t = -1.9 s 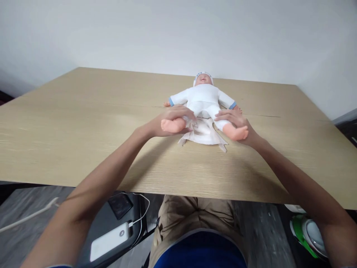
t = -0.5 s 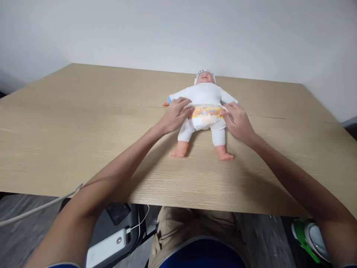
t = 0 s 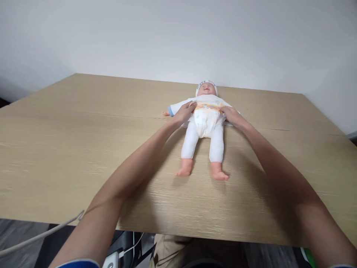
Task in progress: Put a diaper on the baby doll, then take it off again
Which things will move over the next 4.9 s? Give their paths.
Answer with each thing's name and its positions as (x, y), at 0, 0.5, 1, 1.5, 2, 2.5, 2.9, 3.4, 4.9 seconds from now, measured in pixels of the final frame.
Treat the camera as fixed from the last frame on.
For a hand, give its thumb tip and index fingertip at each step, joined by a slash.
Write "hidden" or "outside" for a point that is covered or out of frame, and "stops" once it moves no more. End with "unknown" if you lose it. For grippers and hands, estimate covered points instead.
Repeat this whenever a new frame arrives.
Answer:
white diaper with orange print: (206, 120) (205, 140) (206, 143) (204, 145) (205, 146) (205, 147) (208, 144) (206, 143) (207, 146)
right hand: (218, 107)/(218, 112) (226, 128)/(224, 126) (231, 142)/(233, 141) (227, 143)/(236, 147) (218, 131)/(229, 136) (224, 138)/(218, 132) (231, 139)/(218, 128) (188, 127)/(185, 121) (200, 128)/(205, 128)

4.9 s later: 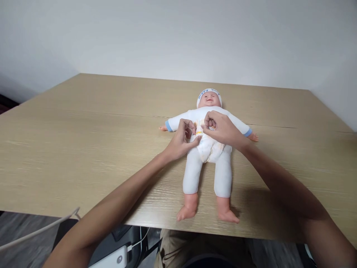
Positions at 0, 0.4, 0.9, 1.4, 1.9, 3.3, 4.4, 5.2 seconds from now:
baby doll in white outfit: (209, 138) (210, 136) (211, 135) (211, 137) (211, 137) (211, 137) (207, 137) outside
white diaper with orange print: (211, 144) (210, 143) (211, 143) (211, 143) (210, 144) (210, 145) (207, 143) outside
left hand: (201, 137)/(193, 130) (203, 177)/(201, 177) (205, 158)/(195, 162) (204, 157)/(195, 159) (202, 158)/(193, 150) (203, 150)/(201, 149) (190, 125)/(185, 120) outside
right hand: (204, 126)/(209, 127) (210, 181)/(212, 182) (214, 160)/(215, 163) (212, 164)/(214, 160) (217, 157)/(221, 157) unknown

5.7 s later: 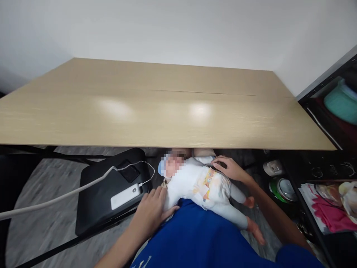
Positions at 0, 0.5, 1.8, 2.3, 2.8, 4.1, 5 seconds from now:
baby doll in white outfit: (202, 186) (204, 188) (199, 187) (194, 190) (195, 192) (196, 195) (202, 152)
white diaper with orange print: (212, 188) (214, 189) hidden hidden (201, 152) (205, 152) hidden
left hand: (177, 203)/(170, 195) (208, 190)/(209, 186) (228, 188)/(229, 175) (224, 196)/(228, 182) (223, 205)/(229, 189) (168, 194)/(166, 191) (176, 145)/(174, 133)

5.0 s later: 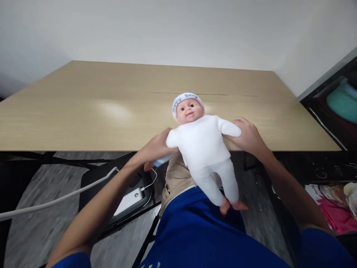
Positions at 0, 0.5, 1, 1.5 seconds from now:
baby doll in white outfit: (206, 155) (201, 143) (197, 119) (195, 100)
left hand: (180, 149)/(178, 137) (178, 131)/(174, 125) (176, 106)/(172, 98) (178, 90)/(174, 83)
right hand: (222, 133)/(229, 133) (220, 128)/(225, 128) (216, 108)/(218, 107) (212, 93)/(214, 91)

